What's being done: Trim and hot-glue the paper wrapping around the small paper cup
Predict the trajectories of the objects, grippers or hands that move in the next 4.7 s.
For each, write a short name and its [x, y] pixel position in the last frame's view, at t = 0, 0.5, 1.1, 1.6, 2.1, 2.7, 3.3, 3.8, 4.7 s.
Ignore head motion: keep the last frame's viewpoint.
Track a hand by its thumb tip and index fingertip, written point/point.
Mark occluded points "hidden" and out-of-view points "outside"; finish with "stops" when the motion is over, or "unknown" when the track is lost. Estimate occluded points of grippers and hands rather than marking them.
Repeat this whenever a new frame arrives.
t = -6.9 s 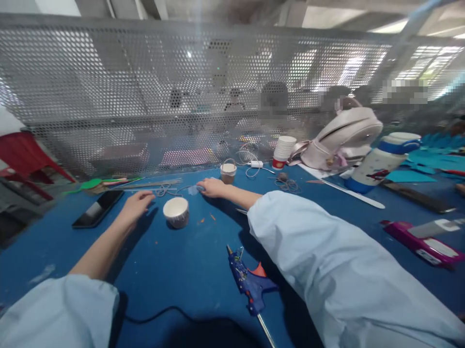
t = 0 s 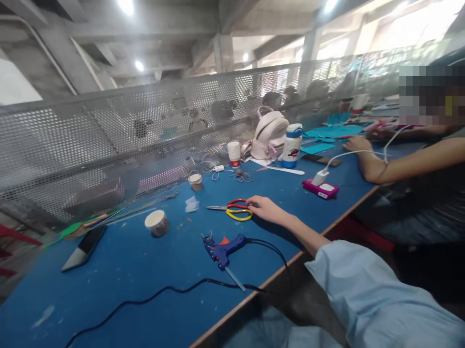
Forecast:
paper cup wrapped in twine and mesh: [157, 223] [157, 223] [157, 223] [157, 223] [162, 220] [176, 221] stops
translucent white mesh strip: [192, 204] [192, 204] [192, 204] [192, 204] [192, 204] [198, 190] [201, 200] [199, 200] [200, 196]
right hand: [249, 207]/[244, 206] [248, 207]/[243, 205] [239, 212]/[235, 211] [241, 208]/[241, 206] [222, 204]/[222, 203] [198, 195]/[198, 191] [200, 193]/[202, 190] [201, 205]/[201, 200] [224, 204]/[220, 201]

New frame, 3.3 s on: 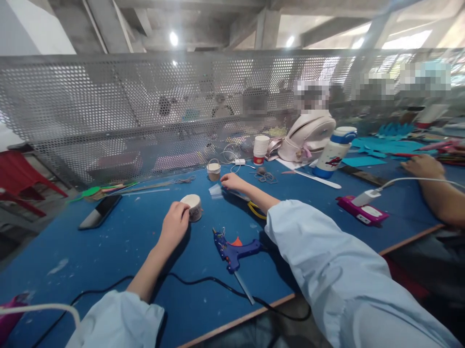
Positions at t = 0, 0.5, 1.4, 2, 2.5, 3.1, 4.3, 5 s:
paper cup wrapped in twine and mesh: [193, 207] [193, 207] [191, 209] [191, 209] [192, 209] [191, 209] [187, 212] [205, 229]
translucent white mesh strip: [216, 191] [213, 190] [215, 187] [210, 189] [197, 184] stops
blue hot glue gun: [230, 251] [230, 251] [230, 251] [230, 251] [230, 251] [230, 251] [231, 206] [226, 206]
left hand: [187, 210]/[191, 211] [188, 212]/[192, 209] [180, 210]/[182, 216] [184, 213]/[186, 215] [182, 213]/[188, 211] [187, 213]/[186, 204] [184, 219]/[181, 216] [200, 226]/[196, 233]
right hand: [216, 183]/[217, 181] [214, 196]/[215, 191] [239, 201]/[236, 196] [210, 193]/[210, 188] [207, 185]/[207, 180] [255, 210]/[250, 206] [229, 221]/[228, 218] [231, 217]/[230, 209]

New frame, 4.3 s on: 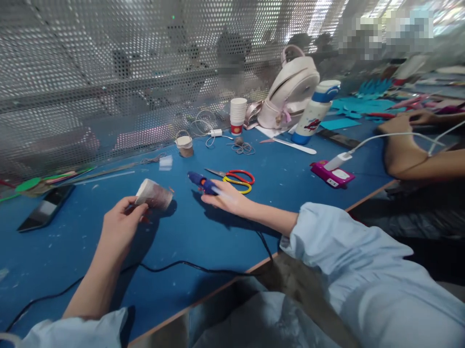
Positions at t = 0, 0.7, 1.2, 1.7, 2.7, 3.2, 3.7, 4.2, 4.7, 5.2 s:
paper cup wrapped in twine and mesh: [155, 195] [176, 211] [183, 214] [189, 215] [186, 221] [186, 223] [186, 224] [184, 221] [180, 226] [178, 221]
left hand: [148, 204]/[146, 201] [167, 210]/[166, 217] [170, 213]/[174, 212] [143, 206]/[142, 202] unknown
right hand: [202, 199]/[201, 196] [205, 195]/[204, 186] [200, 212]/[196, 202] [191, 232]/[187, 201] [191, 233]/[185, 211] [186, 242]/[182, 207] [185, 243]/[183, 210] [184, 242]/[182, 206] [187, 250]/[176, 219] [189, 251]/[181, 219]

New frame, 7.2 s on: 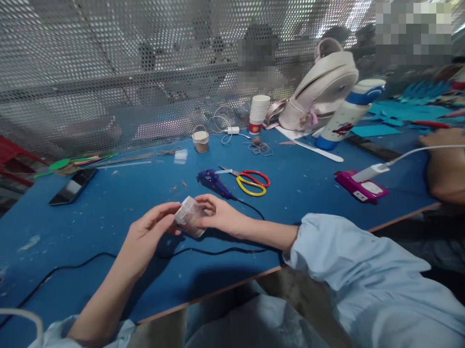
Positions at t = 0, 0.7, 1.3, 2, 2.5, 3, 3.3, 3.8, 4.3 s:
left hand: [176, 213]/[179, 206] [176, 210]/[178, 214] [175, 209]/[176, 211] [181, 213]/[178, 221] [173, 211]/[177, 223] [160, 206]/[177, 212] [166, 210]/[179, 213] [164, 207]/[179, 215] [172, 211]/[177, 209]
right hand: [194, 226]/[192, 202] [195, 228]/[186, 205] [191, 236]/[185, 206] [188, 230]/[187, 210] [189, 220]/[187, 213] [192, 213]/[182, 219] [196, 205]/[180, 218] [198, 205]/[180, 223] [199, 206]/[196, 213]

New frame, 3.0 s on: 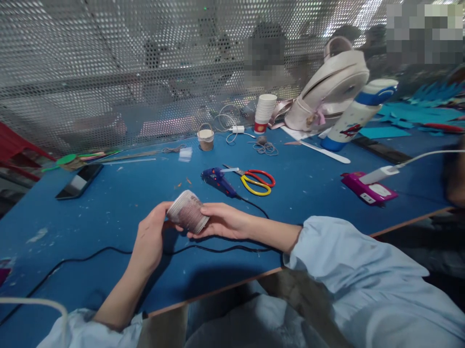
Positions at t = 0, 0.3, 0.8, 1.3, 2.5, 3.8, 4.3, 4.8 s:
left hand: [166, 203]/[181, 210] [171, 207]/[183, 210] [170, 204]/[184, 213] [177, 209]/[181, 206] [189, 214]/[190, 206] [183, 208]/[185, 207] [185, 209]/[188, 210] [188, 207]/[190, 211]
right hand: [197, 210]/[186, 216] [201, 203]/[184, 215] [203, 203]/[184, 221] [204, 204]/[200, 211] [198, 231]/[187, 217] [203, 219]/[193, 199] [203, 224]/[186, 217] [201, 225]/[187, 211]

